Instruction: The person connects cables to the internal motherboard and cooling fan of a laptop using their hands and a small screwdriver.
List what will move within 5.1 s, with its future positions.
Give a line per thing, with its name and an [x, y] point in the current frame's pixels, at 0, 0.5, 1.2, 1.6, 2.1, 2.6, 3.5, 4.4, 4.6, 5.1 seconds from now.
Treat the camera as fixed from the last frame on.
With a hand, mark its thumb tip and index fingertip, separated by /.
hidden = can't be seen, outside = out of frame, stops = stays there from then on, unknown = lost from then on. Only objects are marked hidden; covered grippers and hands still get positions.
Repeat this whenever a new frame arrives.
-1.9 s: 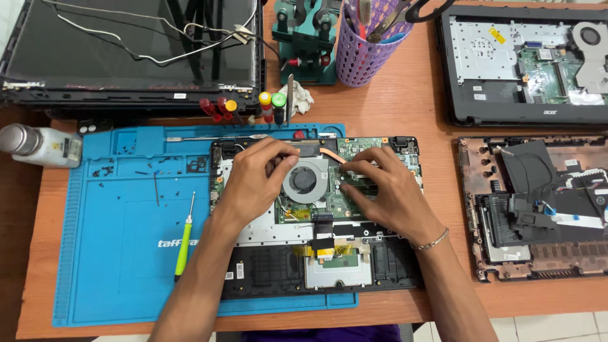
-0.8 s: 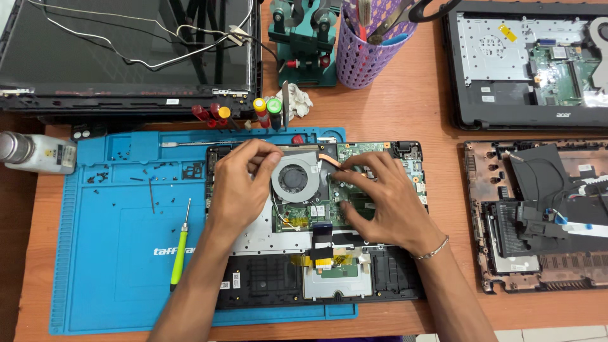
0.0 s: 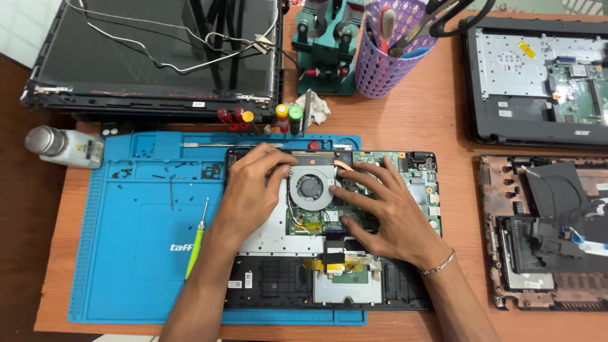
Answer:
left hand: [287, 167]/[294, 161] [288, 171]/[290, 165] [284, 168]/[291, 162] [290, 169]/[300, 153] [292, 180]/[290, 169] [294, 204]/[293, 183] [299, 207]/[283, 193] [298, 205]/[295, 177] [300, 201]/[296, 176] [298, 199]/[294, 177]
right hand: [345, 221]/[331, 191] [345, 221]/[332, 193] [339, 216]/[333, 187] [340, 207]/[336, 177] [339, 208]/[333, 184] [340, 208]/[334, 184] [340, 209]/[333, 189] [352, 212]/[333, 194] [351, 212]/[333, 195] [343, 216]/[331, 199]

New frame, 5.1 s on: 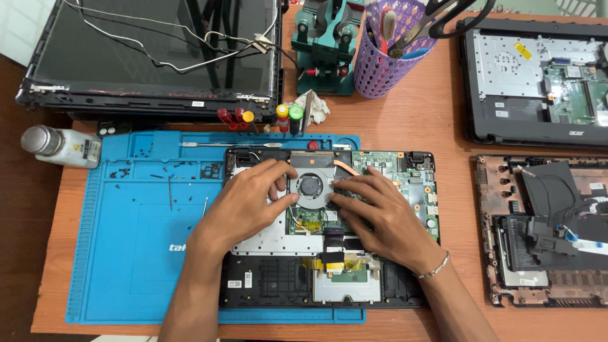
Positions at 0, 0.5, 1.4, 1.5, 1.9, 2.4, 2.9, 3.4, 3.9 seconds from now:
left hand: [298, 199]/[294, 177] [294, 192]/[292, 180] [287, 233]/[290, 226] stops
right hand: [343, 217]/[331, 199] [327, 238]/[322, 223] [325, 234]/[329, 225] [325, 231]/[328, 223] [323, 233]/[324, 223] [316, 231]/[317, 223] [314, 233]/[317, 223] [323, 235]/[307, 219] [318, 231]/[311, 219]

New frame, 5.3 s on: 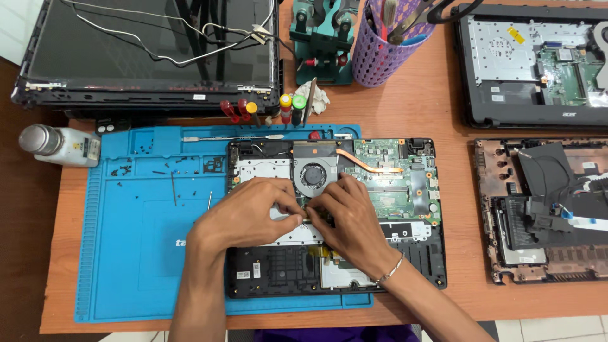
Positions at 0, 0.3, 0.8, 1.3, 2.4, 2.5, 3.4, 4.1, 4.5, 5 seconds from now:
left hand: [298, 221]/[297, 219] [293, 221]/[295, 218] [301, 218]/[310, 211] [326, 223]/[312, 214] [308, 213]/[320, 207] [307, 212]/[320, 205] [307, 212]/[321, 202] [298, 219]/[313, 215] stops
right hand: [311, 213]/[313, 207] [313, 217]/[314, 196] [339, 220]/[330, 203] [343, 224]/[330, 208] [344, 236]/[327, 218] [343, 238]/[325, 218] [344, 231]/[328, 213] [347, 238]/[324, 217] [345, 229]/[327, 211] [350, 229]/[331, 211]

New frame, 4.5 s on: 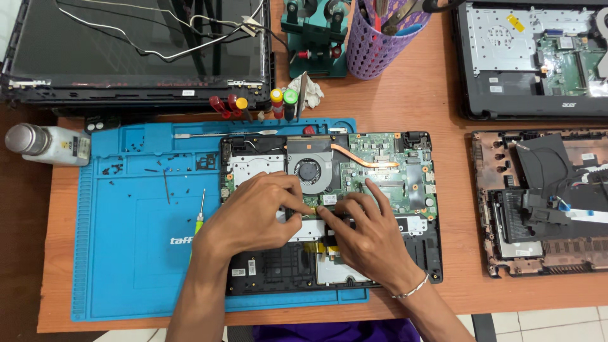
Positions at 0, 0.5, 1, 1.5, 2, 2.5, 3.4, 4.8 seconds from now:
left hand: [293, 217]/[306, 212] [295, 220]/[309, 211] [297, 218]/[311, 209] [298, 220]/[314, 211] [297, 215]/[310, 202] [293, 203]/[305, 196] [291, 213]/[309, 208] [295, 211]/[312, 204]
right hand: [340, 227]/[321, 209] [344, 227]/[325, 209] [338, 238]/[315, 220] [337, 230]/[318, 212] stops

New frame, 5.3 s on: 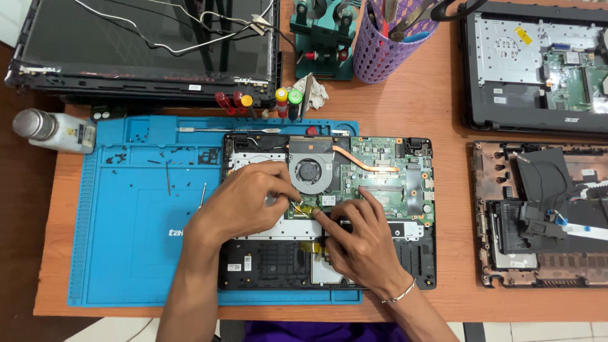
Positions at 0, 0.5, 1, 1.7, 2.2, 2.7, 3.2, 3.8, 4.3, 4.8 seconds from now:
small lime-green screwdriver: [202, 197] [202, 197] [202, 197] [192, 227] [158, 250] [161, 256] [170, 252] [261, 231] [268, 228] [275, 225]
left hand: [279, 200]/[295, 197] [279, 187]/[287, 170] [290, 195]/[290, 164] [199, 242]/[186, 236] [157, 264]/[149, 264] [158, 272]/[152, 273] [162, 266]/[159, 266] [246, 242]/[241, 237] [256, 238]/[249, 234] [264, 237]/[255, 232]
right hand: [332, 237]/[314, 212] [338, 226]/[325, 201] [334, 201]/[327, 175] [334, 201]/[325, 179] [317, 204]/[308, 180] [314, 193]/[306, 173] [305, 202]/[299, 179] [306, 217]/[299, 201] [315, 209]/[315, 204] [322, 211]/[319, 202]

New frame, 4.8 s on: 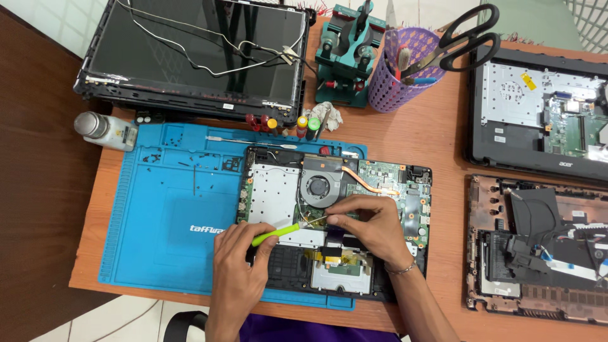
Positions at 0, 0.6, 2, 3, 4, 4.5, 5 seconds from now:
small lime-green screwdriver: [288, 229] [295, 226] [326, 207] [332, 200] [291, 215] [172, 234] [165, 230]
left hand: [277, 238]/[269, 233] [282, 232]/[276, 227] [316, 213]/[308, 211] [316, 216]/[329, 198] [282, 225]/[278, 216] [171, 242]/[170, 232] [169, 237]/[169, 229]
right hand: [331, 220]/[329, 212] [337, 219]/[336, 210] [358, 212]/[336, 196] [359, 212]/[339, 195] [343, 206]/[336, 191] [252, 214]/[245, 198] [214, 212]/[215, 206]

